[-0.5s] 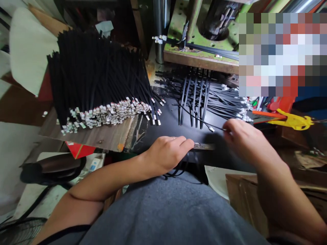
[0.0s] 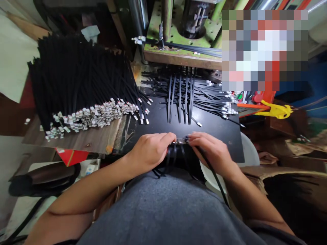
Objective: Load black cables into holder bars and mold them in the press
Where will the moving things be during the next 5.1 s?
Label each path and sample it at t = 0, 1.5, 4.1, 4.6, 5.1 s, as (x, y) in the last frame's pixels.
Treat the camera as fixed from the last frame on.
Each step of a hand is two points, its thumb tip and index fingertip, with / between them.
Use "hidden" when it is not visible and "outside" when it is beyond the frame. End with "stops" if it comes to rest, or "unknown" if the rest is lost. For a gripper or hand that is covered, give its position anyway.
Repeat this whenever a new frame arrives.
metal cable holder bar: hidden (182, 58) (188, 54) (196, 117) (203, 116)
bunch of black cables: (181, 99) (181, 99) (179, 87) (196, 127) (200, 118)
left hand: (164, 145)/(173, 143) (151, 144)/(156, 145) unknown

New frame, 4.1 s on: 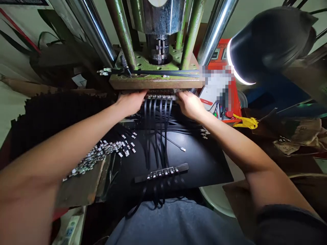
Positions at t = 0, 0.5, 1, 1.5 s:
metal cable holder bar: (160, 97) (177, 146) (183, 145) (190, 143)
bunch of black cables: (157, 122) (178, 159) (177, 154) hidden
right hand: (178, 101)/(175, 98) (192, 148)/(186, 143) (188, 138)/(175, 134) (206, 105)/(207, 93)

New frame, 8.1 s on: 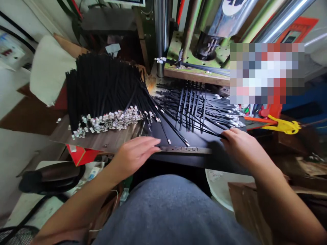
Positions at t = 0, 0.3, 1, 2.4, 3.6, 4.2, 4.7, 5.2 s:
metal cable holder bar: (185, 150) (185, 150) (184, 151) (188, 149) (190, 150) (192, 150) (185, 151) (186, 150)
bunch of black cables: (199, 126) (202, 136) (213, 176) (193, 169) stops
left hand: (158, 151)/(162, 143) (109, 177)/(114, 155) (169, 145)/(174, 144) (178, 151)/(185, 149) (170, 152)/(177, 153) (180, 153)/(188, 148) (148, 148)/(149, 146) (150, 145)/(152, 141)

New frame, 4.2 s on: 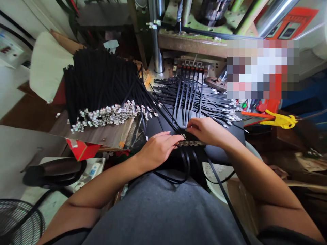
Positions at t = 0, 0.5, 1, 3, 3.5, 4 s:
metal cable holder bar: (191, 68) (191, 68) (191, 68) (229, 134) (213, 123) (216, 131)
bunch of black cables: (188, 97) (188, 97) (188, 97) (229, 156) (215, 131) (207, 98)
left hand: (174, 145)/(182, 141) (145, 142)/(145, 140) (145, 138)/(147, 135) (214, 120)/(215, 122) (210, 115)/(204, 121) (192, 105)/(198, 95)
right hand: (188, 129)/(188, 130) (199, 141)/(196, 140) (203, 147)/(201, 138) unknown

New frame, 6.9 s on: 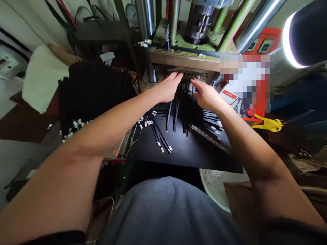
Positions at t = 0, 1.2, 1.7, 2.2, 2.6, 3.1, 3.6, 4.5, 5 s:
metal cable holder bar: (209, 138) (209, 138) (206, 147) (166, 154) (169, 154) (173, 154) (178, 151) (171, 152) (171, 152)
left hand: (172, 95)/(182, 82) (132, 171)/(132, 169) unknown
right hand: (196, 98)/(189, 88) (212, 187)/(208, 183) (211, 153)/(209, 146) (176, 156)/(173, 152) (142, 144)/(153, 134) (227, 136)/(229, 140) (186, 153)/(181, 156) (158, 141)/(159, 132) (250, 134)/(244, 132)

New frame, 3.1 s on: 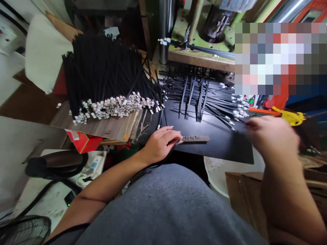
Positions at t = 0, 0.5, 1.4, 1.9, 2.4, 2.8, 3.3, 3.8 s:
bunch of black cables: hidden (190, 151) (186, 156) (186, 156) (183, 156) (171, 152) (166, 146) (173, 157)
left hand: (178, 140)/(182, 139) (182, 139)/(188, 139) (154, 126)/(156, 120) unknown
right hand: (243, 124)/(244, 128) (200, 139)/(195, 142) (168, 126)/(169, 118) (275, 122)/(266, 120) (198, 141)/(194, 142) (190, 114)/(185, 116) (179, 103)/(177, 103) (220, 142)/(214, 143)

